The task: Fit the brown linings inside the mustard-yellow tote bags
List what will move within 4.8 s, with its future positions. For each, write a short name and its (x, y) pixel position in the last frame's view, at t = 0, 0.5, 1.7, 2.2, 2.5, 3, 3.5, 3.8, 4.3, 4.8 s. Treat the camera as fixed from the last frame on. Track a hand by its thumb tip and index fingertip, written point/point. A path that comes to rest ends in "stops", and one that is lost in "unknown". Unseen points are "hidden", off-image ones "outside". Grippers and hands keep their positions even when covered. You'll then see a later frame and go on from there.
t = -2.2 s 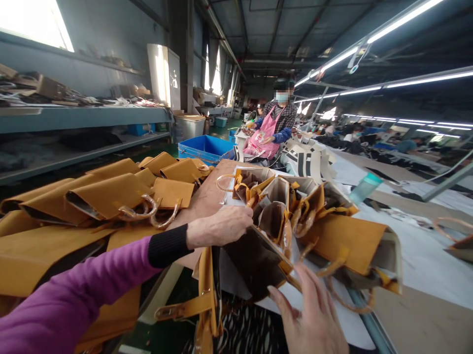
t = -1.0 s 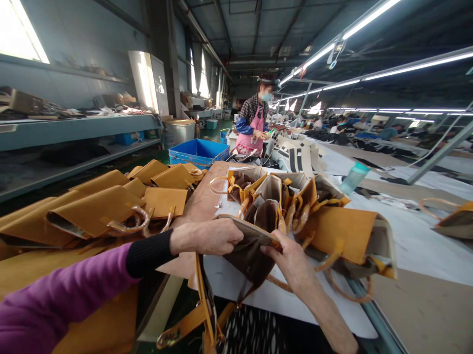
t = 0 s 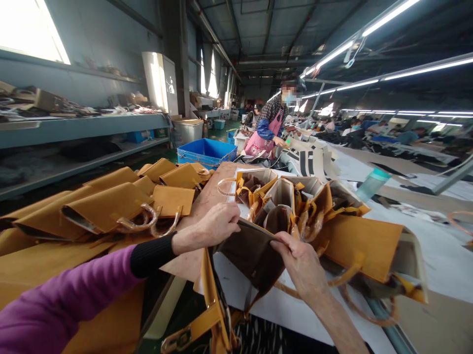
mustard-yellow tote bag with brown lining: (240, 262) (239, 265) (240, 262) (241, 263) (243, 267) (262, 286) (258, 284) (259, 281) (259, 279) (255, 283)
left hand: (237, 226)/(232, 229) (236, 231)/(245, 228) (242, 224)/(242, 232) (241, 224)/(240, 232) (241, 224)/(241, 231) (273, 238)/(271, 241) (238, 228)/(246, 230) (247, 225)/(247, 231) (247, 224)/(248, 230) (250, 235)/(248, 224)

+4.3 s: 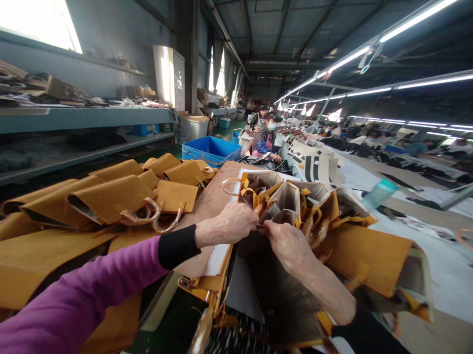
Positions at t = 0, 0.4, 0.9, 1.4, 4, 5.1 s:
mustard-yellow tote bag with brown lining: (262, 283) (258, 287) (257, 297) (264, 296) (251, 292) (246, 286)
left hand: (253, 226)/(253, 233) (256, 239)/(254, 227) unknown
right hand: (263, 229)/(265, 234) (263, 229)/(262, 234) (288, 253)/(296, 269) (291, 258)/(301, 274) (273, 232)/(274, 239) (264, 224)/(263, 232)

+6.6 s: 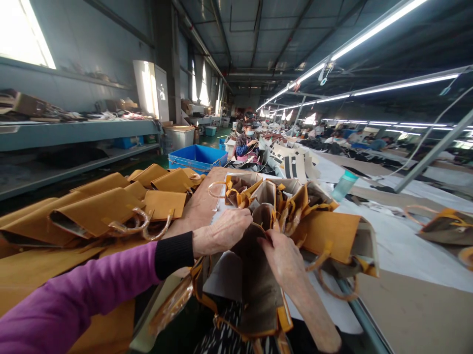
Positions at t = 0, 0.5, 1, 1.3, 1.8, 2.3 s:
left hand: (244, 226)/(244, 232) (246, 229)/(249, 236) (245, 227)/(246, 230) (246, 226)/(248, 230) (247, 225)/(243, 231) (249, 238)/(246, 242)
right hand: (263, 239)/(262, 243) (263, 233)/(262, 239) (260, 231)/(259, 238) (257, 229)/(255, 235) (256, 229)/(255, 237) (254, 235)/(253, 239)

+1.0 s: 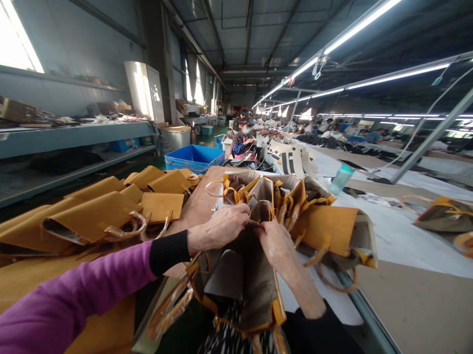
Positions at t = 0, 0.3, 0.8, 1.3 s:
left hand: (243, 225)/(244, 228) (244, 225)/(246, 228) (245, 223)/(242, 229) (248, 236)/(244, 240)

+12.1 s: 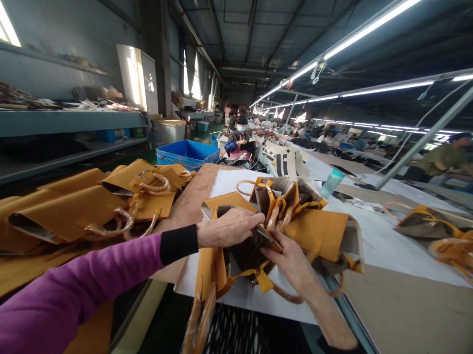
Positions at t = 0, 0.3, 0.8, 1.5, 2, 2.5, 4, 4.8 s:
left hand: (248, 231)/(260, 228) (251, 237)/(252, 235) (260, 242)/(267, 241) (258, 243)/(264, 252) (248, 226)/(245, 229) (246, 221)/(244, 225) (238, 224)/(247, 214) (239, 217)/(241, 222)
right hand: (267, 248)/(259, 236) (266, 242)/(258, 232) (267, 245)/(267, 236) (268, 247)/(269, 233) (267, 239)/(262, 237) (269, 235)/(265, 238) (265, 233)/(265, 239) (263, 230)/(265, 235)

